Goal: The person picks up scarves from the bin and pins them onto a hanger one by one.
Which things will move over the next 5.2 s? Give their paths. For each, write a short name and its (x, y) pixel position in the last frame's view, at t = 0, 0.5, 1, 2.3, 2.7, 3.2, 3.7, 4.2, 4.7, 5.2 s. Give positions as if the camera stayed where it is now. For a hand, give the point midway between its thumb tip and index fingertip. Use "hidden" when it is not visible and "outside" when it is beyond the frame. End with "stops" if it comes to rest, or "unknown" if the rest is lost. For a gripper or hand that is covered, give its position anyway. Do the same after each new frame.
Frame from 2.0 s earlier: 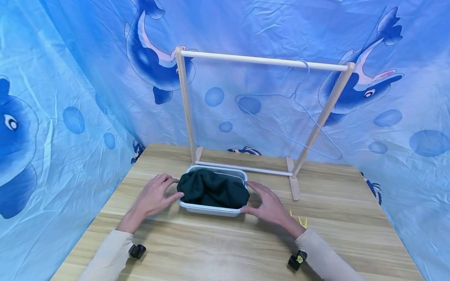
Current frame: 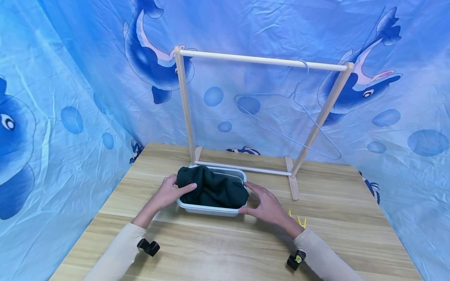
left hand: (185, 182) (187, 186) (188, 177) (194, 183) (194, 183) (194, 184) (194, 175) (195, 169) (197, 163) (198, 160)

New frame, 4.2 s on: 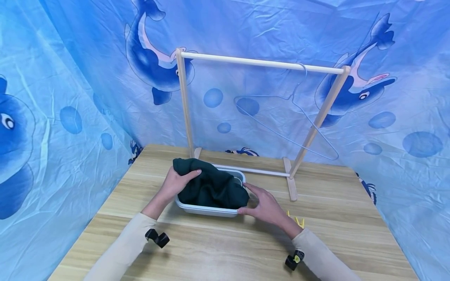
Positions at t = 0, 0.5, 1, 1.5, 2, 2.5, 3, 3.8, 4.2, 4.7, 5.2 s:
dark green fringed scarf: (210, 186) (210, 182) (209, 181) (205, 177) (203, 173) (205, 173) (209, 170) stops
light blue wire hanger: (288, 116) (288, 116) (288, 116) (288, 116) (288, 116) (288, 116) (288, 116) (288, 116) (289, 116) (290, 117) (295, 109)
left hand: (195, 169) (197, 163) (198, 160) (196, 154) (192, 148) (193, 148) (193, 144) (195, 142) stops

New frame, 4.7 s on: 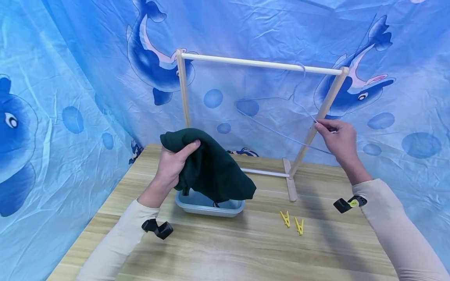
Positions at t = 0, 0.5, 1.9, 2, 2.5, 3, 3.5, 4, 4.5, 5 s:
dark green fringed scarf: (209, 167) (210, 168) (218, 170) (219, 170) (223, 172) (228, 174) (232, 165) (233, 163) (238, 170) (233, 175)
light blue wire hanger: (289, 117) (294, 109) (262, 130) (260, 131) (251, 139) (243, 144) (233, 152) (225, 157) (221, 160) (229, 154)
left hand: (195, 138) (197, 140) (205, 144) (206, 144) (209, 144) (215, 143) (219, 134) (221, 134) (228, 141) (223, 149)
right hand: (314, 121) (321, 114) (293, 134) (291, 136) (281, 143) (270, 150) (261, 159) (257, 168) (258, 173) (258, 162)

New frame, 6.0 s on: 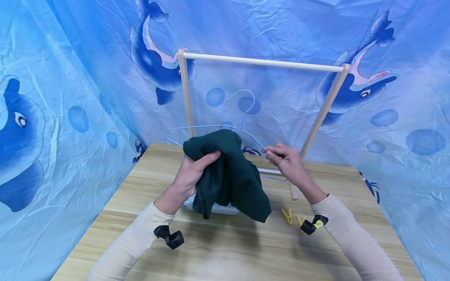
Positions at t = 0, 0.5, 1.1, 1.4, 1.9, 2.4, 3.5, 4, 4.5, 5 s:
dark green fringed scarf: (226, 175) (225, 176) (220, 177) (219, 177) (220, 173) (213, 175) (215, 176) (216, 173) (218, 173) (221, 176)
light blue wire hanger: (232, 140) (232, 141) (231, 145) (231, 145) (227, 145) (225, 149) (226, 144) (224, 139) (226, 132) (226, 132)
left hand: (216, 150) (213, 147) (210, 148) (207, 147) (208, 144) (201, 145) (198, 139) (199, 134) (203, 136) (201, 141)
right hand: (261, 152) (264, 152) (265, 153) (263, 156) (256, 158) (256, 161) (260, 156) (260, 151) (264, 143) (265, 143)

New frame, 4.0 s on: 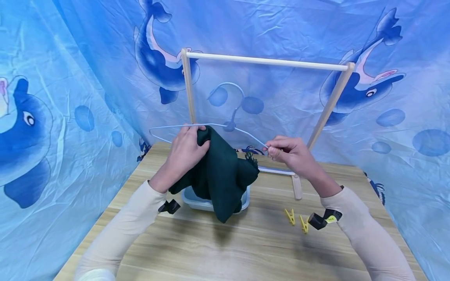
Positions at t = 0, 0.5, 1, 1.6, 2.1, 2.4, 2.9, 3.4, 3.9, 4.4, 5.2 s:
dark green fringed scarf: (218, 173) (221, 172) (223, 175) (224, 178) (224, 181) (225, 183) (227, 174) (229, 174) (231, 173) (233, 181) (234, 176)
light blue wire hanger: (226, 139) (228, 132) (228, 131) (229, 132) (228, 133) (227, 134) (226, 135) (224, 136) (224, 126) (224, 126) (227, 126)
left hand: (202, 134) (205, 136) (204, 140) (209, 146) (214, 163) (213, 160) (207, 150) (207, 150) (212, 148) (214, 159) (211, 154)
right hand: (262, 151) (266, 143) (267, 142) (267, 141) (264, 142) (264, 144) (262, 148) (259, 150) (262, 137) stops

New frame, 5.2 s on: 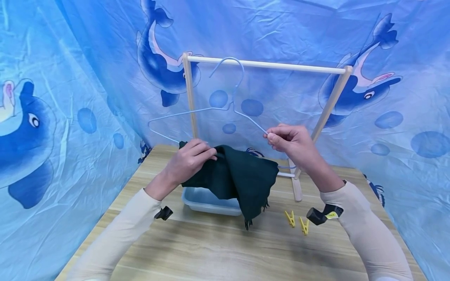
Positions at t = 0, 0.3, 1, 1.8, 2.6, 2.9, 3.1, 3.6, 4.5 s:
left hand: (211, 155) (213, 157) (202, 156) (195, 152) (194, 167) (220, 167) (237, 169) (234, 161) (239, 165)

